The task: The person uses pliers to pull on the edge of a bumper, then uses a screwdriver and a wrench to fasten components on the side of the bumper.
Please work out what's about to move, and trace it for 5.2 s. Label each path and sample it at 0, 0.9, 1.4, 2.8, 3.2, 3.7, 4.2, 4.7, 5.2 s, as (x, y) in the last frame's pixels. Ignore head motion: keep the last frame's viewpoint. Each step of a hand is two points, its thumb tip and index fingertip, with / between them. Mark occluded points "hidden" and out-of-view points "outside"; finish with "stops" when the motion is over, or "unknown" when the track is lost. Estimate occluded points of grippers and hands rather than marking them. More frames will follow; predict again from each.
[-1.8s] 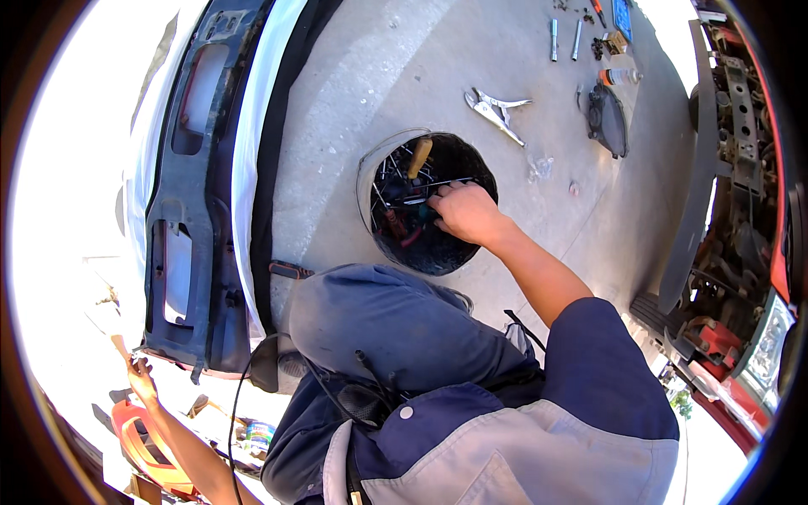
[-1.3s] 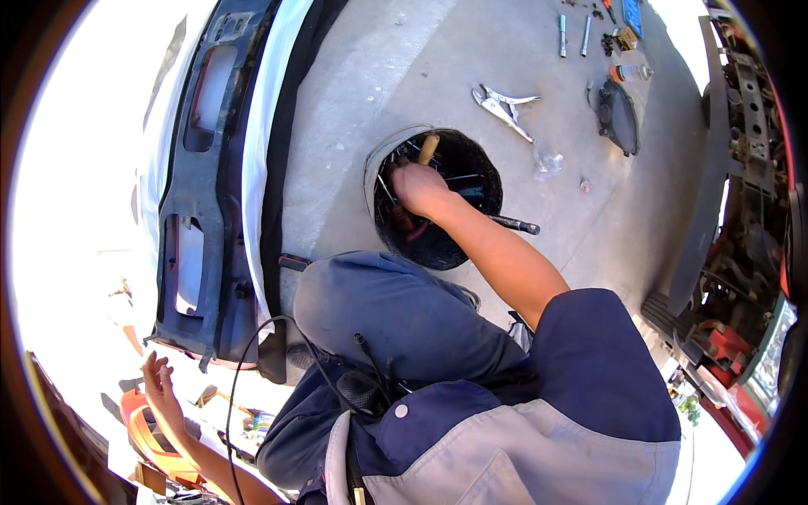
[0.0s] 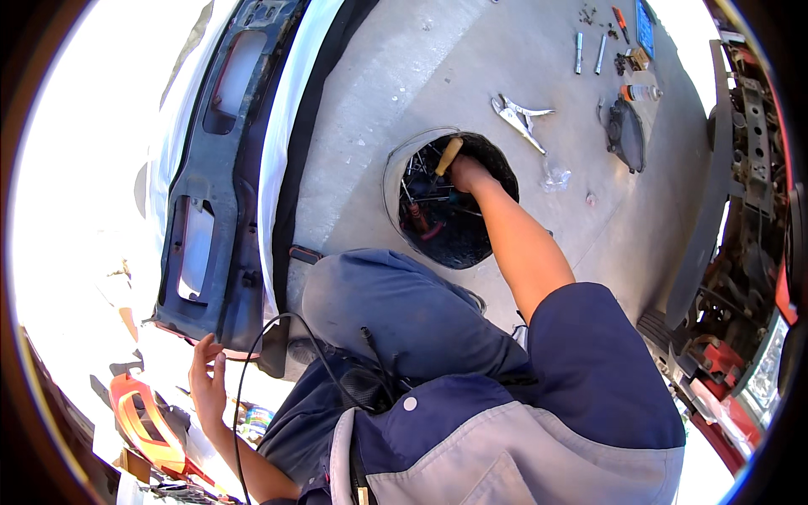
red-handled ratchet wrench: hidden (461, 190) hidden hidden (300, 209) (214, 313) (217, 347) (233, 382) (240, 438)
chrome deep socket: hidden hidden hidden hidden (267, 241) (213, 348) (219, 350) (240, 385) (244, 447)
left hand: (218, 355)/(211, 338) (225, 359)/(216, 341) (230, 357)/(220, 338) (234, 376)/(220, 359) (220, 368)/(190, 346) (209, 379)/(181, 363) (206, 379)/(198, 369) (229, 404)/(215, 397) (236, 443)/(224, 443)
right hand: (451, 174)/(451, 170) (465, 185)/(474, 192) (411, 170)/(416, 172) (434, 169)/(433, 164) (268, 250)/(243, 261) (196, 352)/(193, 348) (191, 360)/(198, 368) (209, 394)/(206, 390) (224, 441)/(233, 437)

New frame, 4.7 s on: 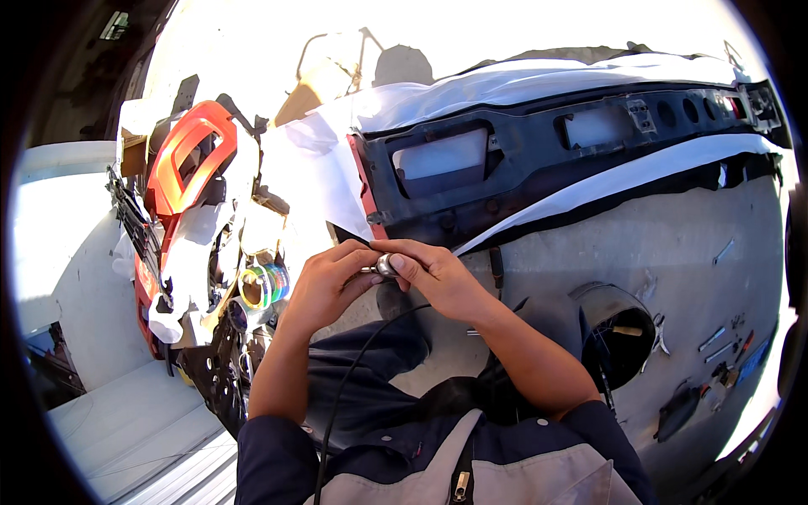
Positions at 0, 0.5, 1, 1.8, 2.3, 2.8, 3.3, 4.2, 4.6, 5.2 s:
red-handled ratchet wrench: (388, 266) (306, 293) (285, 280) (466, 292) (533, 293) stops
chrome deep socket: (370, 269) (288, 298) (408, 292) (544, 278) (532, 266) stops
gray-handled screwdriver: hidden hidden hidden hidden hidden hidden (710, 330) (396, 224) (383, 221) (349, 214)
left hand: (373, 277)/(377, 260) (306, 295)/(300, 282) (255, 267)/(275, 264) (515, 323)/(531, 307) (499, 298)/(510, 283) (511, 304)/(520, 285) (414, 201)/(418, 192) (404, 222)/(406, 210) (401, 222)/(399, 211) (400, 222)/(396, 211)
right hand: (393, 259)/(377, 247) (312, 285)/(311, 288) (304, 288)/(287, 276) (544, 296)/(551, 294) (607, 332)/(608, 332) (634, 340)/(639, 339) (708, 310)/(715, 298) (386, 225)/(404, 216) (372, 224)/(396, 204) (337, 211)/(351, 207)

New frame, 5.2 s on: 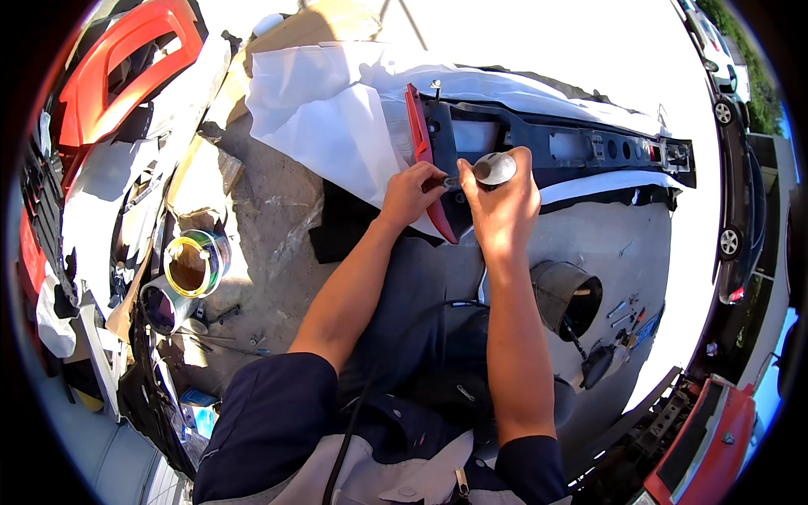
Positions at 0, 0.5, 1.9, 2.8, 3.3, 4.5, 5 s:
left hand: (441, 190)/(440, 178) (436, 189)/(437, 177) (434, 187)/(432, 174) (432, 187)/(433, 176) (416, 175)/(411, 163) (421, 173)/(417, 163) (431, 178)/(428, 172)
right hand: (460, 164)/(497, 166) (464, 172)/(496, 132) (464, 161)/(483, 149) (478, 165)/(495, 152) (463, 170)/(457, 161) (460, 163)/(460, 137) (470, 179)/(468, 158)

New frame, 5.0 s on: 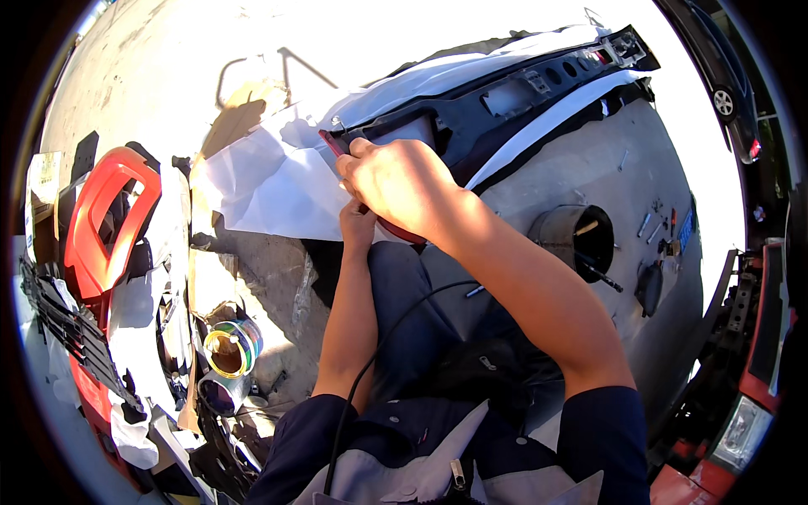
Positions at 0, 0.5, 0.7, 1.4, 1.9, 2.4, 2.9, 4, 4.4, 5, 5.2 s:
gray-handled screwdriver: hidden (354, 173) (373, 176) (357, 167) (373, 167) (380, 172) (386, 165) (378, 176) (375, 175) (371, 175) (367, 180)
left hand: (381, 197)/(378, 192) (383, 197)/(380, 191) (386, 201)/(382, 192) (386, 203)/(381, 194) (389, 204)/(384, 197) (394, 203)/(388, 194) (398, 200)/(393, 190) stops
right hand: (378, 188)/(366, 173) (350, 164)/(352, 162) (362, 147)/(358, 164) (365, 132)/(351, 163) (379, 124)/(363, 152) (397, 122)/(375, 157) (411, 108)/(390, 130) (384, 160)/(394, 147) (384, 160)/(389, 142) (385, 168)/(377, 147) (383, 174)/(375, 155)

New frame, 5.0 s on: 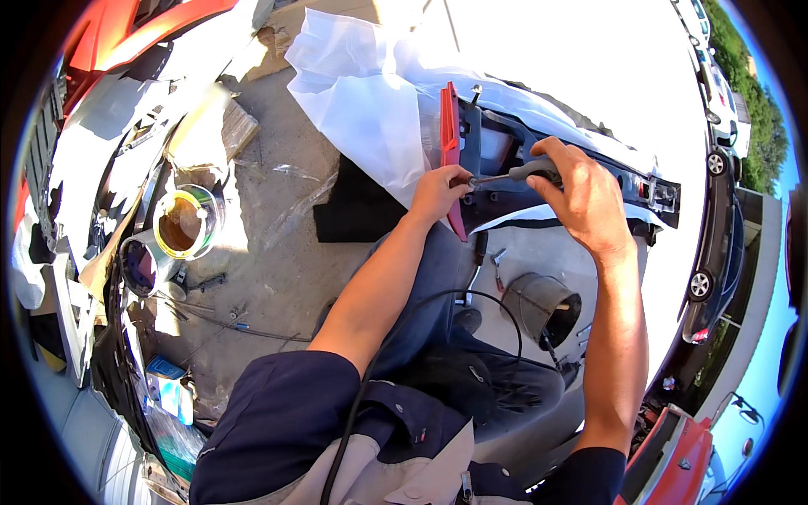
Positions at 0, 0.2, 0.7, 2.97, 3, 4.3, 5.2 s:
gray-handled screwdriver: (518, 173) (517, 176) (518, 178) hidden hidden (492, 309) (495, 318)
left hand: (466, 190)/(468, 180) (465, 189)/(467, 179) (464, 189)/(466, 180) (461, 188)/(459, 179) (459, 189)/(457, 180) (457, 276)/(462, 270) (455, 105)/(453, 104)
right hand: (536, 180)/(543, 160) (531, 183)/(540, 165) (531, 189)/(536, 171) (475, 171)/(483, 171) (481, 168)/(489, 169) (478, 288)/(482, 283) (474, 307)/(477, 304)

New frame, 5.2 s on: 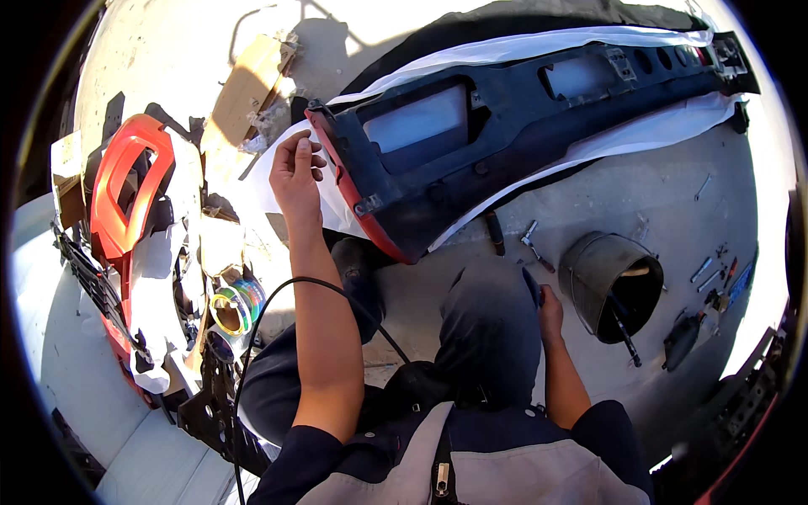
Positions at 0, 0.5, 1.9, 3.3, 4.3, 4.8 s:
red-handled ratchet wrench: (539, 256) (539, 256) (629, 287) (618, 317) (601, 310) (601, 310)
left hand: (299, 145)/(307, 139) (363, 162)/(369, 157) (442, 170)/(445, 165) (358, 173)/(362, 162) (394, 195)/(395, 183) (388, 195)/(392, 184)
right hand: (529, 294)/(534, 289) (526, 288)/(533, 283) (602, 266)/(603, 265) (604, 290)/(604, 292) (578, 278)/(575, 277) (577, 276)/(576, 277)

